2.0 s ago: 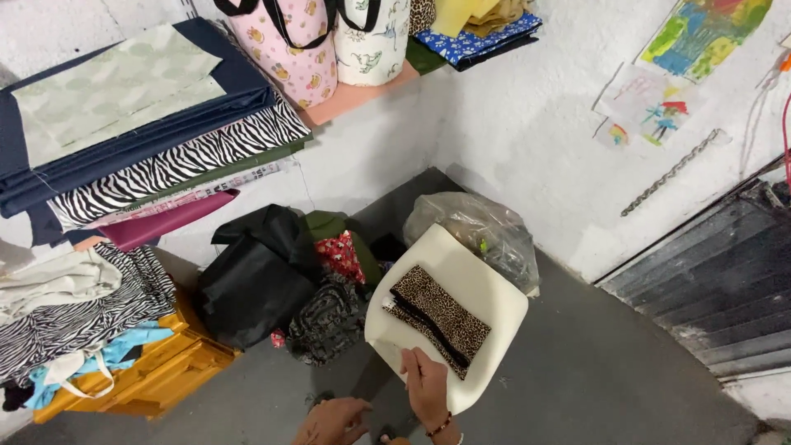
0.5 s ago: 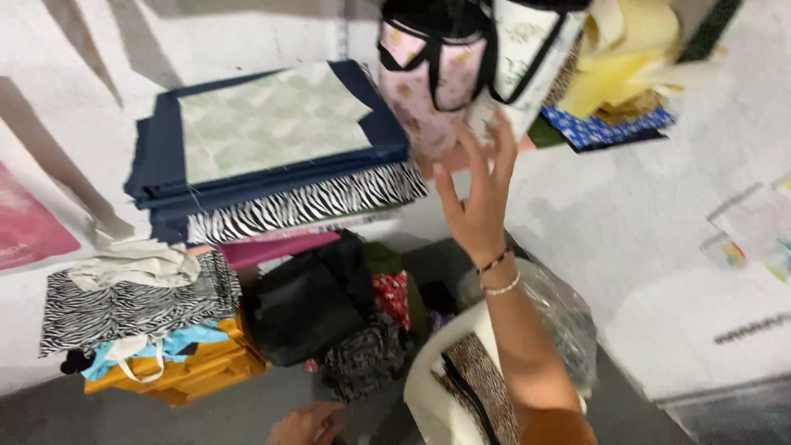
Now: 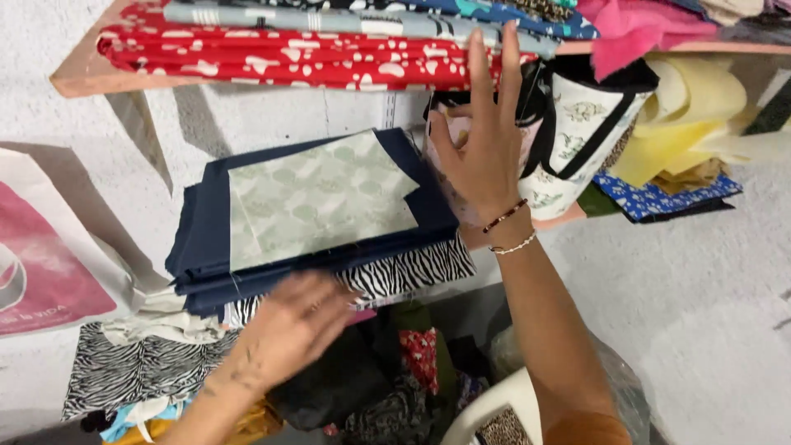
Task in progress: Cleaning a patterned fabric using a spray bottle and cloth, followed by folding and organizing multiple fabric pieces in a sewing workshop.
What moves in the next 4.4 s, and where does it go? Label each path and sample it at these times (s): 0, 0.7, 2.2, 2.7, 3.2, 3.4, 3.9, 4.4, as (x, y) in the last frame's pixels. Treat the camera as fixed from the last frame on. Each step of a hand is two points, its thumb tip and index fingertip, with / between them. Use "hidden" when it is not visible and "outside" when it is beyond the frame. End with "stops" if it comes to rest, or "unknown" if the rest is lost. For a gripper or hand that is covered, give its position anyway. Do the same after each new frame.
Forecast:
stack of folded navy, pale green and zebra fabrics: (321, 229) (321, 229) (321, 229) (331, 218) (338, 206) (330, 198) (316, 202) (311, 206)
left hand: (356, 318)/(367, 297) (366, 86)/(337, 27) unknown
right hand: (433, 102)/(476, 43) (422, 120)/(435, 65) (407, 156)/(410, 106) (398, 249)/(385, 249) (386, 234)/(387, 227) (378, 213)/(384, 205) (376, 223)/(375, 206) (382, 236)/(376, 217)

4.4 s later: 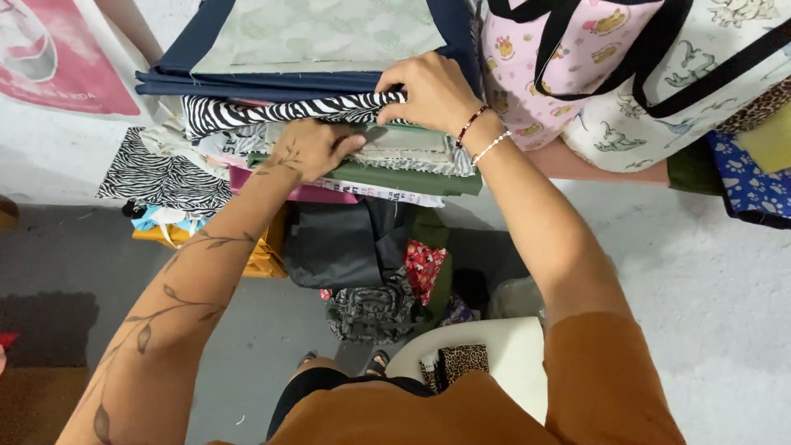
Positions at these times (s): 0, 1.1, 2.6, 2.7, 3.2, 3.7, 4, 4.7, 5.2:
pale zebra-print fabric sheet: (402, 151) (402, 151) (402, 128) (411, 127) (410, 128) (389, 131) (382, 166) (242, 331) outside
stack of folded navy, pale green and zebra fabrics: (315, 59) (326, 68) (319, 50) (324, 50) (317, 44) (320, 41) (320, 39) (316, 74) (316, 74)
left hand: (364, 144)/(348, 143) (358, 132)/(345, 136) (383, 163)/(373, 149) (381, 166)/(372, 151) (333, 215)/(335, 189) (366, 170)/(371, 139) (364, 158)/(372, 125) (349, 233)/(345, 220) outside
right hand: (377, 119)/(378, 94) (422, 156)/(436, 143) (361, 149)/(362, 137) (366, 136)/(366, 130) (374, 132)/(359, 123) (393, 138)/(377, 118) (408, 215)/(373, 199) (290, 362)/(270, 355) outside

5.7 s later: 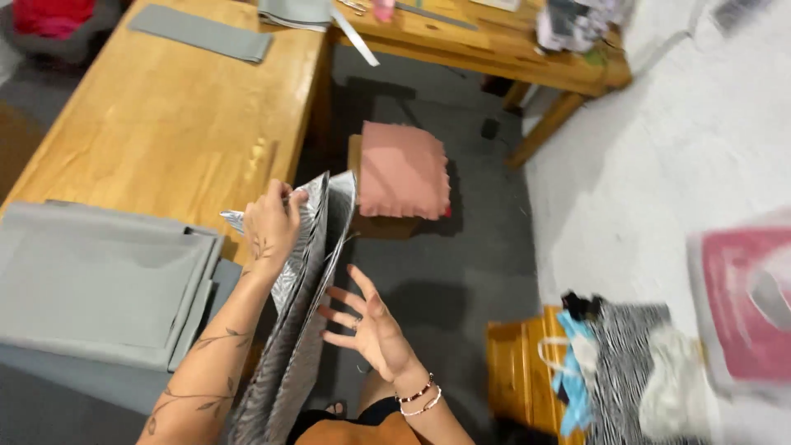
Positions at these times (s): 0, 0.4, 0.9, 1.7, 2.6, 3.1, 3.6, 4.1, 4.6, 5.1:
pale zebra-print fabric sheet: (297, 303) (288, 163) (244, 143) (242, 135) (112, 58) outside (180, 116) (190, 122) stops
left hand: (302, 188)/(290, 198) (275, 126)/(261, 133) (174, 68)/(166, 79) (215, 146)/(218, 154) unknown
right hand: (369, 293)/(350, 263) (337, 190)/(350, 165) (311, 138)/(313, 135) (244, 119)/(241, 119) outside outside (304, 55)/(317, 44) (307, 64)/(320, 65) (304, 62)/(325, 41) (317, 56)/(325, 50)

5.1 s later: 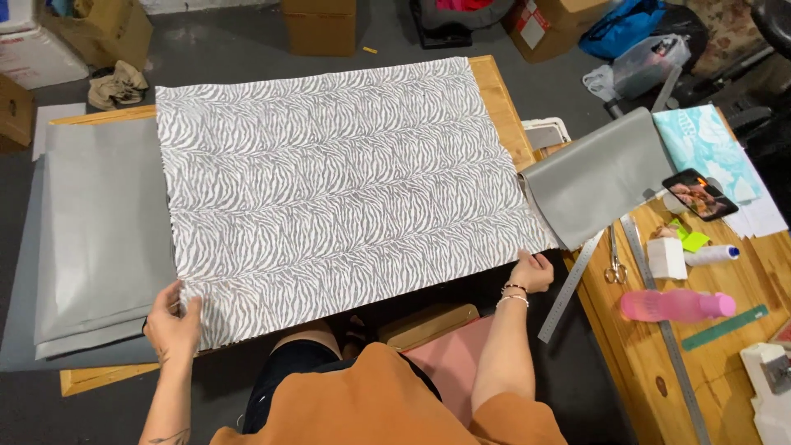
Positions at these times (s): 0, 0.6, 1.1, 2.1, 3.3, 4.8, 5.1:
pale zebra-print fabric sheet: (346, 198) (338, 195) (358, 194) (375, 185) (357, 189) (352, 186) (352, 186)
left hand: (198, 300)/(179, 283) (206, 294)/(198, 295) (240, 290)/(219, 284) (272, 266)/(269, 264) (203, 278)/(206, 288) (270, 313)/(272, 308) (196, 327)/(195, 323)
right hand: (520, 251)/(535, 255) (484, 242)/(489, 239) (486, 237)/(507, 237) (357, 250)/(374, 233) (246, 284)/(210, 264) (257, 282)/(246, 258) (247, 297)/(235, 288)

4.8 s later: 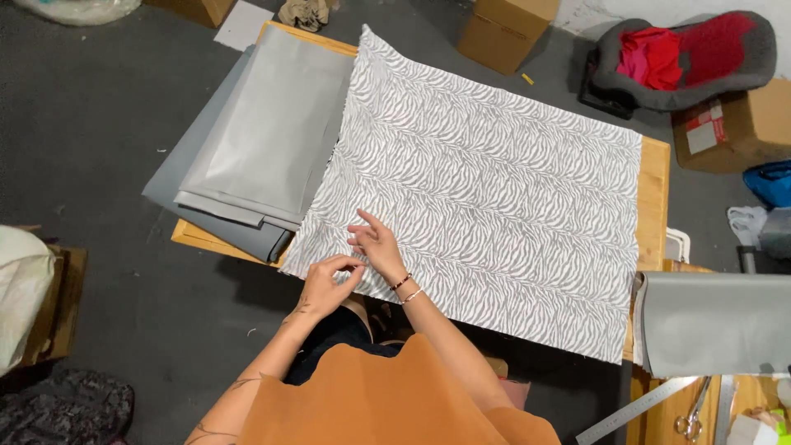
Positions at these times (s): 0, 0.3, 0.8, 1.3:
left hand: (363, 269)/(366, 265) (299, 245)/(300, 242) (213, 210)/(191, 193) (230, 191)/(209, 148)
right hand: (359, 235)/(359, 210) (342, 242)/(336, 229) (280, 244)/(271, 237) (274, 229)/(275, 231)

